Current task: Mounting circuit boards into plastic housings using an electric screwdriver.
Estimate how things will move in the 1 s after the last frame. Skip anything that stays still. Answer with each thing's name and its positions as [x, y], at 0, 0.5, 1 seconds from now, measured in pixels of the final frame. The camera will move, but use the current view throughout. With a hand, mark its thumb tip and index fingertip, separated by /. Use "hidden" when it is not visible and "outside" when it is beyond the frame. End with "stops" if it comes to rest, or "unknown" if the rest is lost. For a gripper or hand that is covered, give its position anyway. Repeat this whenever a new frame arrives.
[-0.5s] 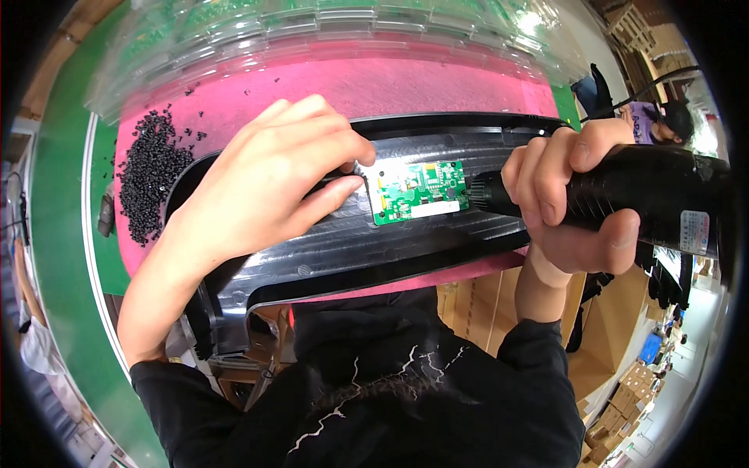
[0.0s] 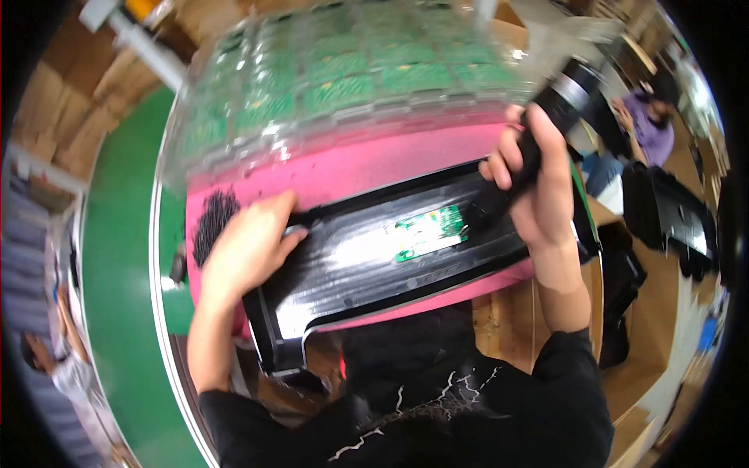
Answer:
black plastic housing with green circuit board: [410, 246] [400, 210] [94, 309]
black electric screwdriver: [532, 146] [500, 133] [469, 122]
left hand: [298, 232]/[287, 217] [220, 310]/[199, 286] [106, 352]/[107, 336]
right hand: [537, 106]/[507, 119] [667, 133]/[689, 119] [679, 237]/[684, 224]

